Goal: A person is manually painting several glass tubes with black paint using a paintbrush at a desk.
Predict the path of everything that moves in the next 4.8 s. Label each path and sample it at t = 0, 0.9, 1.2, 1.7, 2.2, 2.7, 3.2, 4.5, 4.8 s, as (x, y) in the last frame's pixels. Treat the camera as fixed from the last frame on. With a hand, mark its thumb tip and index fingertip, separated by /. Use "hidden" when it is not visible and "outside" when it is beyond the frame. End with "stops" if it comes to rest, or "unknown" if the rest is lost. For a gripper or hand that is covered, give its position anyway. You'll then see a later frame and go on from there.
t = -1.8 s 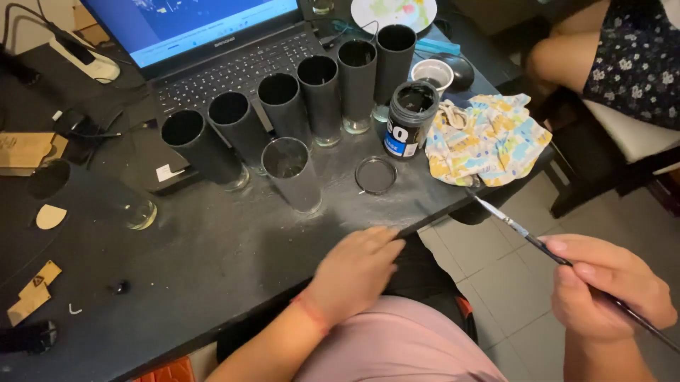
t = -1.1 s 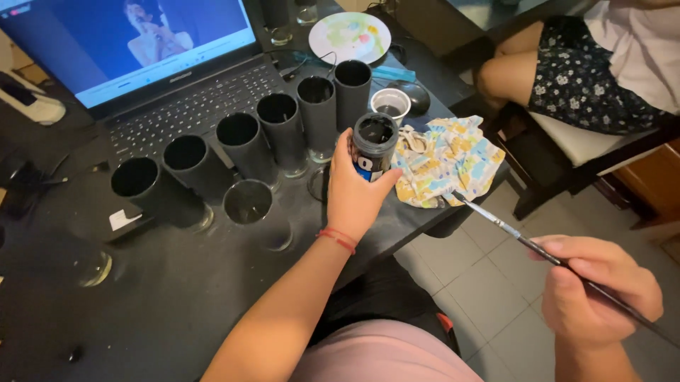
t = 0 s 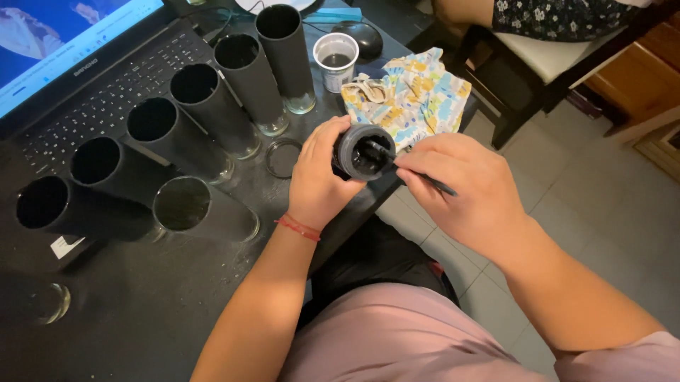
black-handled paintbrush: (412, 170) (410, 149) (465, 135) (487, 133) (460, 159) (343, 224) (313, 201) (326, 239) (345, 237)
black paint jar with blue label: (361, 153) (365, 154) (355, 143) (343, 136) stops
tall black-painted glass tube: (206, 212) (206, 212) (206, 212) (206, 212) (215, 211) (237, 226) (218, 254) (214, 256) (224, 250)
left hand: (366, 168)/(350, 124) (369, 170)/(353, 125) (373, 168)/(341, 120) (354, 203)/(313, 156) (260, 250)/(211, 214) (264, 275)/(262, 244) (245, 299)/(259, 281) (258, 320)/(260, 287) (263, 313)/(261, 280)
right hand: (404, 166)/(401, 164) (400, 148)/(403, 150) (470, 120)/(468, 135) (533, 118)/(526, 132) (511, 156)/(489, 150) (367, 239)/(371, 214) (328, 209)/(334, 201) (314, 242)/(315, 235) (335, 236)/(338, 226)

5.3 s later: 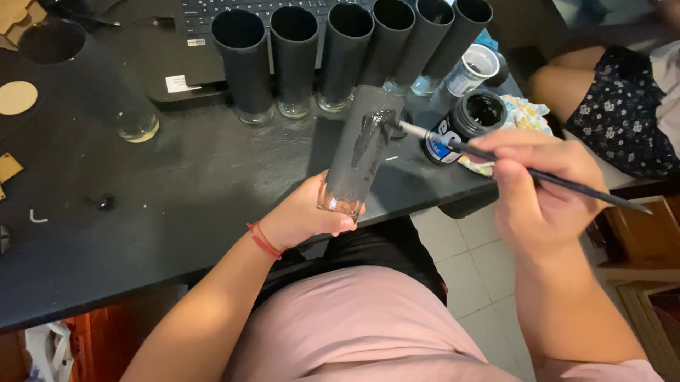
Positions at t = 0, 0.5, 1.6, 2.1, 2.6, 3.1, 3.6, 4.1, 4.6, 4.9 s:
black-handled paintbrush: (515, 167) (504, 169) (483, 214) (535, 192) (490, 191) (521, 190) (503, 207) (456, 240) (496, 206) (490, 203)
left hand: (351, 224)/(355, 196) (351, 224)/(359, 192) (343, 220)/(340, 195) (350, 227)/(359, 201) (354, 225)/(361, 196) (350, 225)/(360, 195) (326, 211)/(365, 197) (313, 206)/(303, 219) (317, 207)/(362, 200) (322, 209)/(358, 203)
right hand: (508, 157)/(508, 156) (490, 159)/(490, 160) (480, 212)/(471, 215) (522, 181)/(525, 177) (479, 188)/(484, 183) (529, 189)/(527, 185) (502, 204)/(505, 203) (446, 238)/(443, 231) (483, 194)/(488, 194) (479, 191)/(492, 199)

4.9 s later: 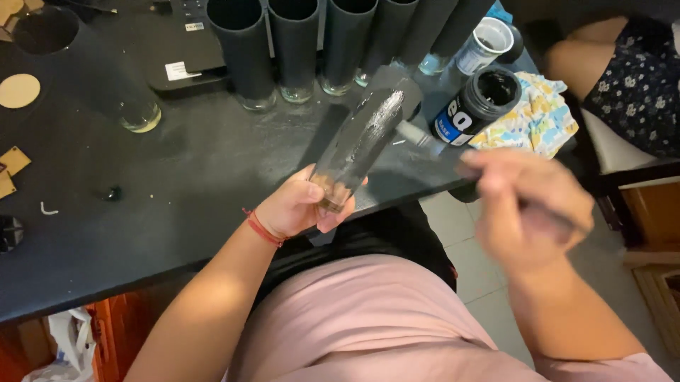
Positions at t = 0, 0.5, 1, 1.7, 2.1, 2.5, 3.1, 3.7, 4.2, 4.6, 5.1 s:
black-handled paintbrush: (501, 187) (452, 231) (478, 212) (501, 222) (550, 197) (579, 184) (571, 192) (568, 206) (539, 196) (530, 196) (518, 205)
tall black-painted glass tube: (363, 138) (362, 139) (366, 140) (361, 155) (364, 156) (364, 157) (370, 161) (377, 166) (376, 160) (377, 158) (378, 152)
left hand: (326, 197)/(363, 189) (332, 204)/(316, 218) (338, 204)/(341, 197) (324, 206)/(339, 216) (318, 207)/(366, 182) (317, 209)/(365, 187) (330, 216)/(363, 205) (340, 221)/(364, 203) (349, 222)/(361, 204) (346, 215)/(366, 193) (350, 213)/(364, 193)
right hand: (490, 174)/(504, 182) (449, 235)/(442, 234) (470, 205)/(471, 199) (495, 203)/(491, 202) (539, 182)/(520, 184) (584, 172)/(557, 161) (583, 172)/(553, 181) (578, 182)/(557, 184) (514, 157)/(516, 196) (527, 178)/(525, 204) (515, 178)/(494, 186)

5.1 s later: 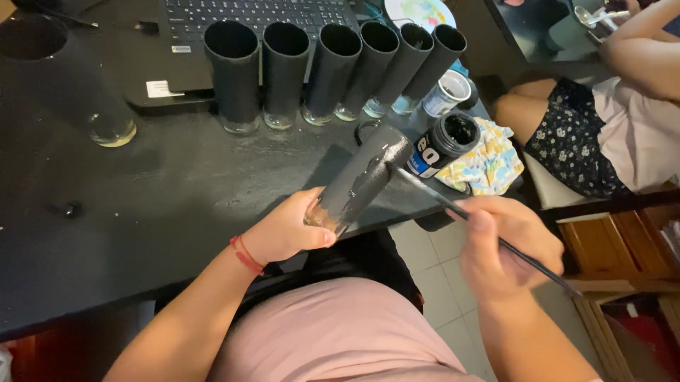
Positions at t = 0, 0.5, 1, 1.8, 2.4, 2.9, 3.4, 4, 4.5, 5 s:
black-handled paintbrush: (484, 230) (484, 209) (483, 170) (460, 178) (506, 260) (541, 262) (548, 264) (543, 258) (509, 286) (526, 280)
tall black-painted glass tube: (358, 179) (358, 180) (355, 179) (354, 183) (354, 188) (349, 186) (341, 181) (343, 184) (346, 192) (351, 197)
left hand: (331, 236)/(344, 217) (335, 236)/(343, 216) (327, 232)/(344, 196) (301, 226)/(370, 226) (341, 258)/(373, 241) (347, 258)/(346, 241) (332, 256)/(334, 273) (306, 253)/(347, 244) (315, 267)/(351, 250) (321, 277)/(352, 258)
right hand: (482, 206)/(463, 213) (482, 187)/(471, 200) (509, 151)/(500, 179) (491, 172)/(481, 185) (537, 285)/(536, 265) (571, 283)/(566, 267) (586, 297)/(560, 264) (534, 261)/(530, 239) (487, 291)/(490, 268) (503, 283)/(509, 265)

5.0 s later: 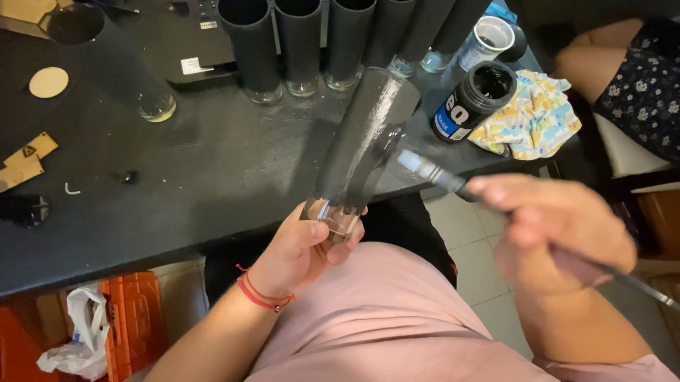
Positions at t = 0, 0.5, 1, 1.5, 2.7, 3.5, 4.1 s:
black-handled paintbrush: (537, 232) (513, 230) (483, 270) (565, 215) (566, 200) (498, 245) (528, 256)
tall black-painted glass tube: (360, 154) (363, 154) (358, 154) (358, 164) (369, 176) (365, 162) (370, 166)
left hand: (329, 230)/(363, 216) (341, 235)/(338, 240) (341, 234)/(333, 231) (311, 229)/(362, 222) (325, 246)/(367, 233) (306, 227)/(362, 247) (306, 230)/(364, 254)
right hand: (511, 236)/(518, 216) (500, 234)/(500, 217) (465, 280)/(458, 259) (563, 223)/(566, 203) (562, 203)/(552, 194) (495, 246)/(486, 237) (520, 257)/(513, 246)

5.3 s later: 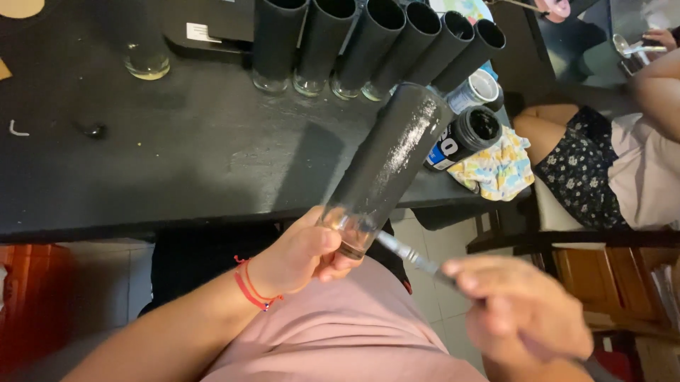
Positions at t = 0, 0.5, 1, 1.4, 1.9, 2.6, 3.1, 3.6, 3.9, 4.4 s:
black-handled paintbrush: (483, 306) (563, 244) (573, 262) (595, 284) (609, 255) (591, 292) (568, 270) (571, 304) (581, 307) (588, 284)
tall black-painted glass tube: (385, 170) (368, 181) (374, 193) (374, 201) (382, 212) (390, 212) (387, 209) (393, 216) (396, 219) (405, 219)
left hand: (341, 245)/(336, 254) (291, 232)/(342, 260) (296, 230)/(341, 276) (298, 242)/(340, 278) (311, 259)/(363, 259) (335, 266)/(353, 274) (337, 270)/(341, 269) (344, 277)/(344, 268) (354, 285)/(354, 271) (379, 293)/(351, 275)
right hand: (500, 321)/(471, 291) (559, 244)/(563, 231) (557, 282)/(577, 267) (580, 306)/(594, 293) (644, 271)/(628, 270) (550, 298)/(572, 276) (561, 273)/(540, 239) (545, 325)/(581, 319) (565, 357)/(599, 329) (547, 308)/(588, 284)

